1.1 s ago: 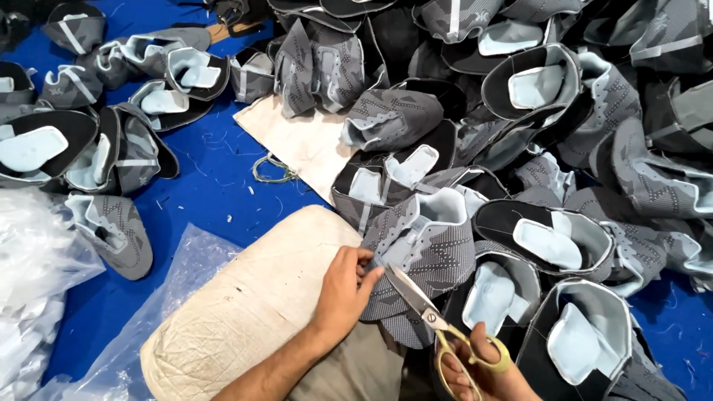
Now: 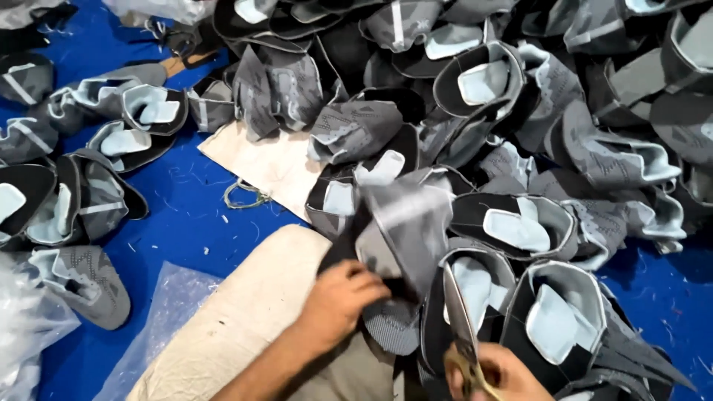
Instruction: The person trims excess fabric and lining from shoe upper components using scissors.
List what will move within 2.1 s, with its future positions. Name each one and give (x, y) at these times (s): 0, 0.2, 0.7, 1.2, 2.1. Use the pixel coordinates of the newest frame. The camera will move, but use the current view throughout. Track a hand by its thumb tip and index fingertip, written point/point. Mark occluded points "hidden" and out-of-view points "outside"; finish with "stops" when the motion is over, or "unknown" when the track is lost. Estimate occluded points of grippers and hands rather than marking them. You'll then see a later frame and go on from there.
brass-handled scissors: (468, 354) (446, 333) (446, 327) (431, 323) (417, 310)
gray knit shoe upper with black lining: (392, 238) (403, 245) (408, 246) (406, 251) (405, 255)
left hand: (365, 296)/(377, 283) (379, 312)/(388, 295) (376, 276)/(378, 254) (379, 267)/(378, 265) (366, 256)/(369, 255)
right hand: (468, 386)/(457, 376) (459, 376)/(451, 375) (494, 348)/(461, 380) (482, 333)/(459, 377) (464, 322)/(446, 358)

